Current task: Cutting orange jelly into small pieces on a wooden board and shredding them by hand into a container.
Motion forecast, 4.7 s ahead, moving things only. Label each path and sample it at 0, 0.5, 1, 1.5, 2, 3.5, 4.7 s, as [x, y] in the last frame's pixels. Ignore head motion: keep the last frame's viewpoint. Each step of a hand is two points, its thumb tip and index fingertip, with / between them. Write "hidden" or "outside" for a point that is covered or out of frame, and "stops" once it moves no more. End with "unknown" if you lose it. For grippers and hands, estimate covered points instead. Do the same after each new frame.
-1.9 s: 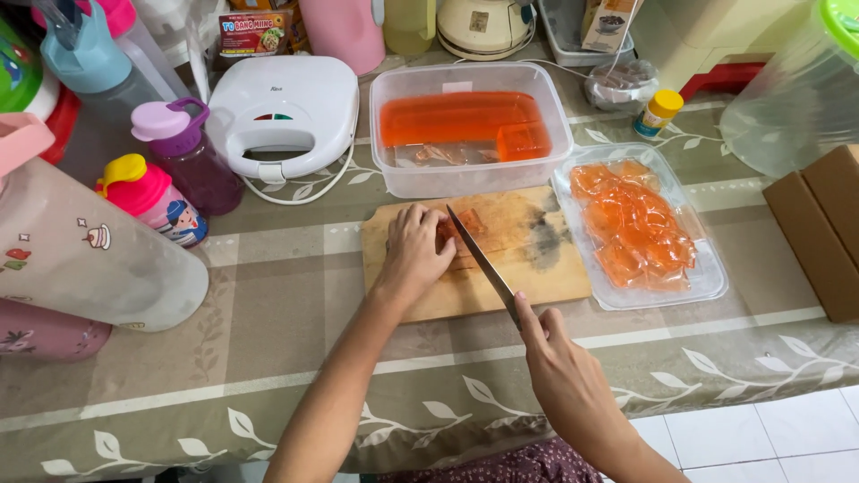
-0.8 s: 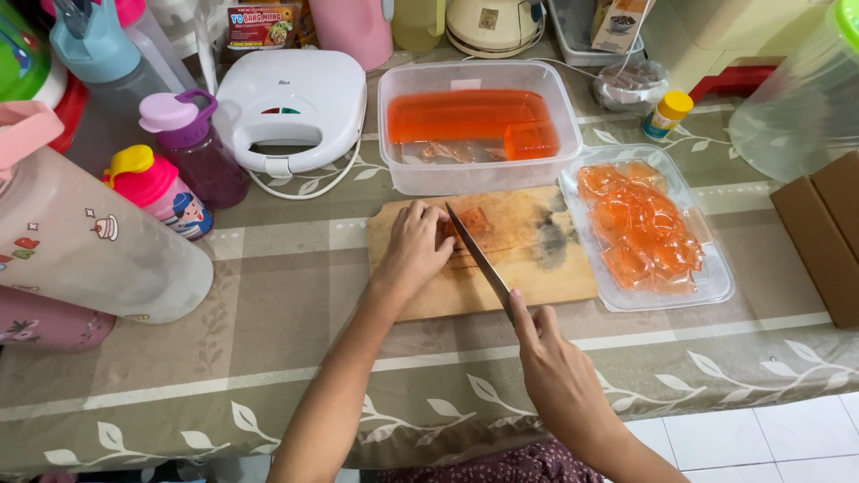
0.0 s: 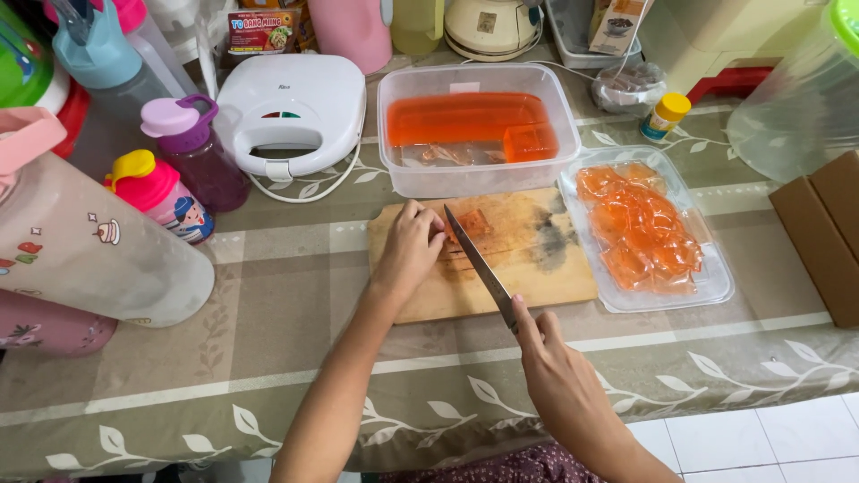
kitchen knife: [505, 298] [506, 299] [496, 294] [534, 314] [535, 299] [500, 266] [501, 265]
left hand: [440, 234]/[440, 231] [443, 228]/[443, 229] [442, 228]/[442, 228] [435, 224]/[442, 215] [477, 224]/[450, 197] [461, 214]/[457, 213] [469, 260]/[447, 218]
right hand: [556, 363]/[521, 299] [557, 359]/[521, 299] [544, 350]/[508, 287] [567, 366]/[552, 315] [577, 346]/[557, 300] [554, 273]/[541, 271] [480, 244]/[468, 220]

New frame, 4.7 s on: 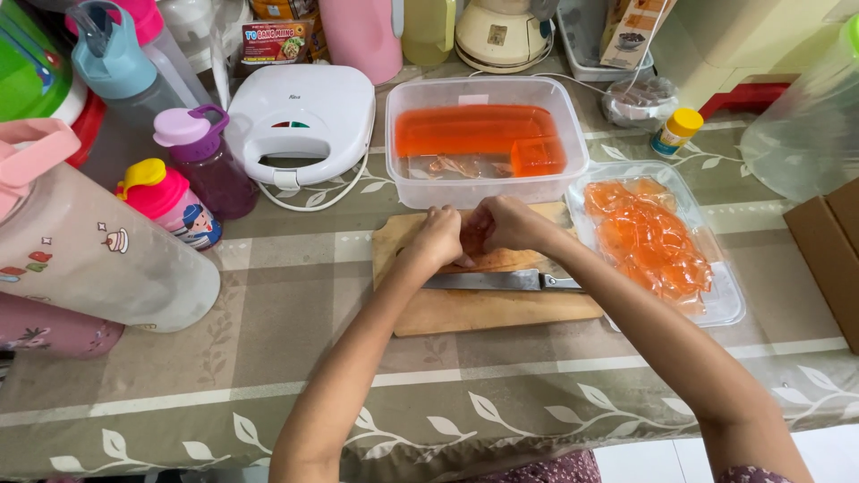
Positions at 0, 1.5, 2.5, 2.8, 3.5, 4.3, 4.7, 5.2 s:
chopped orange jelly pieces: [472, 239] [465, 140] [465, 145] [467, 148] [464, 158] [463, 159] [463, 160] [470, 244]
left hand: [472, 272]/[451, 229] [460, 145]/[463, 134] [462, 141]/[460, 145] [461, 143]/[459, 147] [463, 152]/[460, 150] [466, 171]/[465, 154] [462, 173]/[460, 156] [464, 164]/[462, 146]
right hand: [482, 257]/[472, 232] [472, 142]/[467, 132] [472, 145]/[468, 135] [466, 151]/[464, 141] [470, 153]/[463, 145] [465, 157]/[465, 139] [465, 162]/[464, 149] [488, 163]/[483, 149]

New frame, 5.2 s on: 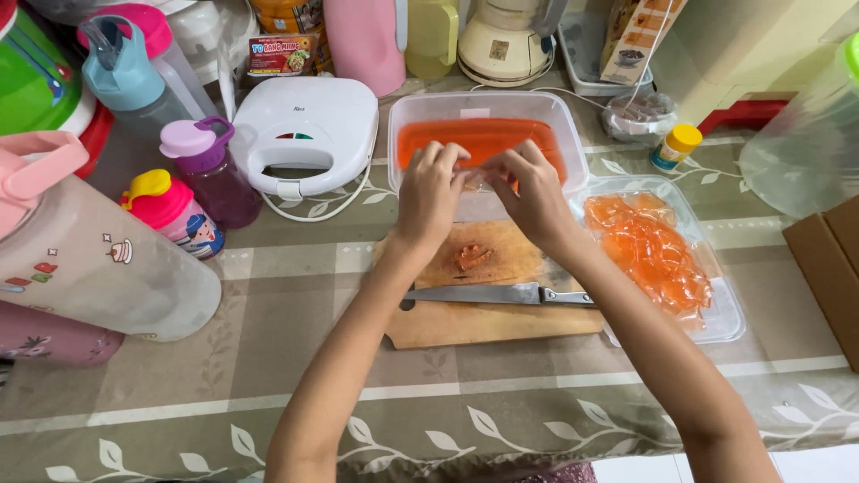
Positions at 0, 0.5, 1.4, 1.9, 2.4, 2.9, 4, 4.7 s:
chopped orange jelly pieces: [471, 256] [473, 253] [479, 239] [472, 155] [470, 166] [451, 181] stops
left hand: [465, 178]/[464, 160] [474, 284]/[450, 244] [483, 264]/[475, 233] [474, 181]/[472, 141] [466, 176]/[466, 160] [448, 252]/[451, 235] [442, 272]/[439, 264] [461, 190]/[462, 183]
right hand: [489, 177]/[484, 163] [490, 269]/[482, 246] [483, 260]/[468, 226] [484, 164]/[472, 133] [478, 168]/[468, 152] [465, 264]/[457, 249] [467, 276]/[454, 268] [488, 204]/[480, 195]

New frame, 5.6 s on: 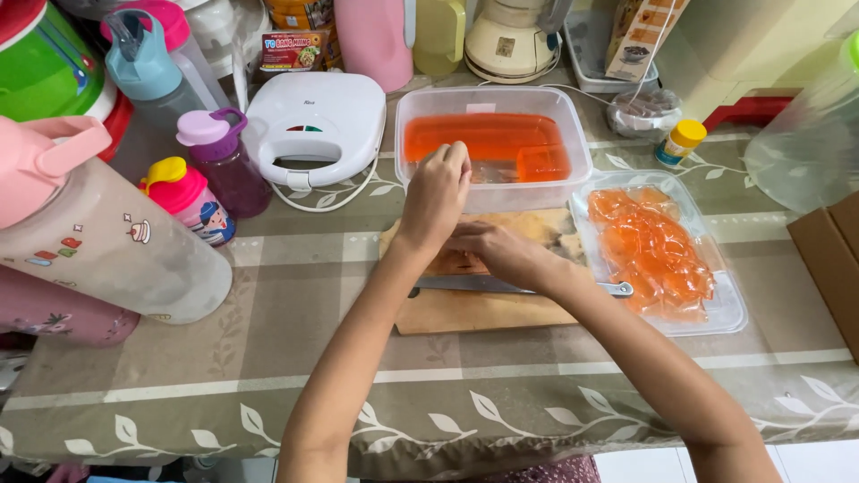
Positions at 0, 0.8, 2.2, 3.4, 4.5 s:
left hand: [466, 172]/[463, 173] [467, 254]/[464, 235] [484, 252]/[476, 231] [463, 232]/[464, 230] [635, 233]/[643, 221]
right hand: [462, 251]/[441, 253] [477, 263]/[477, 266] [494, 166]/[490, 162] [501, 169]/[493, 160] [671, 251]/[680, 225]

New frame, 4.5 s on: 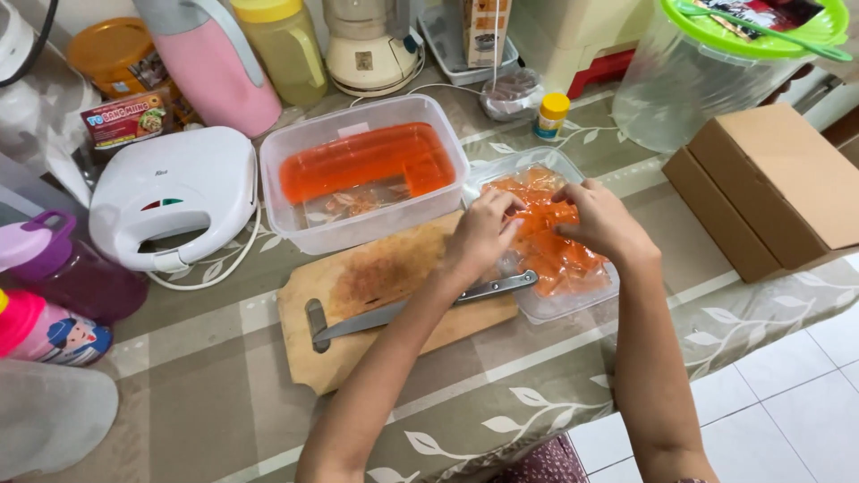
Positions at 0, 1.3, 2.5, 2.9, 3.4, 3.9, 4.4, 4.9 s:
kitchen knife: [419, 309] [419, 309] [419, 309] [421, 306] [436, 275] [439, 275] [439, 274] [429, 273]
square slice of orange jelly: [537, 215] [534, 205] [381, 285] [371, 285] stops
left hand: [520, 224]/[522, 211] [540, 225]/[533, 198] [366, 286]/[358, 273] [328, 274]/[319, 262] [329, 277]/[330, 273] [390, 308]/[389, 287] stops
right hand: [557, 232]/[559, 204] [553, 207]/[545, 196] [407, 278]/[402, 267] [448, 318]/[439, 291] [453, 276]/[454, 273] [451, 275]/[437, 269] [452, 274]/[439, 267] [443, 273]/[436, 274]

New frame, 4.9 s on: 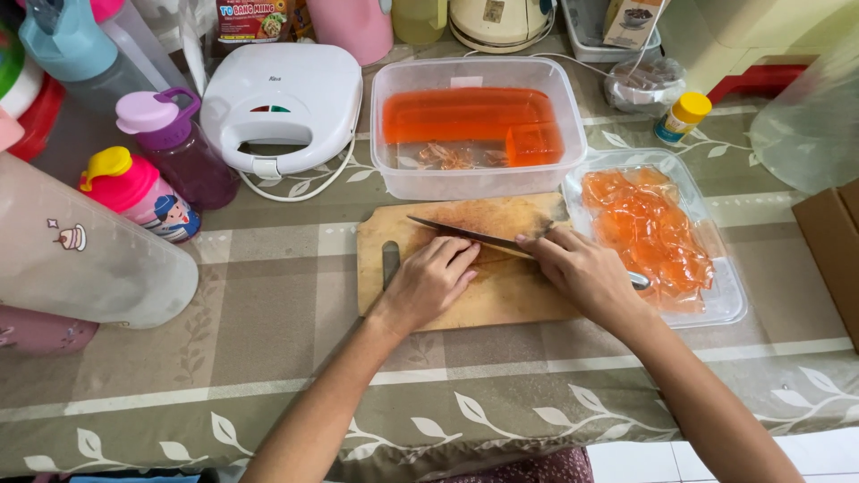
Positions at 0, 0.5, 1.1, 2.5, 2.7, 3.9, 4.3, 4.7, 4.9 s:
kitchen knife: [521, 247] [549, 258] [534, 255] [557, 271] [570, 276] [604, 299] [575, 322] [516, 358] [501, 361]
left hand: [475, 273]/[478, 247] [472, 271]/[473, 252] [469, 271]/[473, 253] [461, 271]/[463, 263] [463, 272]/[463, 264] [458, 272]/[463, 265] [466, 262]/[470, 229] stops
right hand: [540, 250]/[531, 249] [568, 264]/[566, 261] [554, 259]/[547, 258] [578, 278]/[574, 278] [589, 281]/[583, 280] [624, 308]/[605, 299] [597, 351]/[583, 305] [521, 388]/[524, 331] [504, 392]/[511, 333]

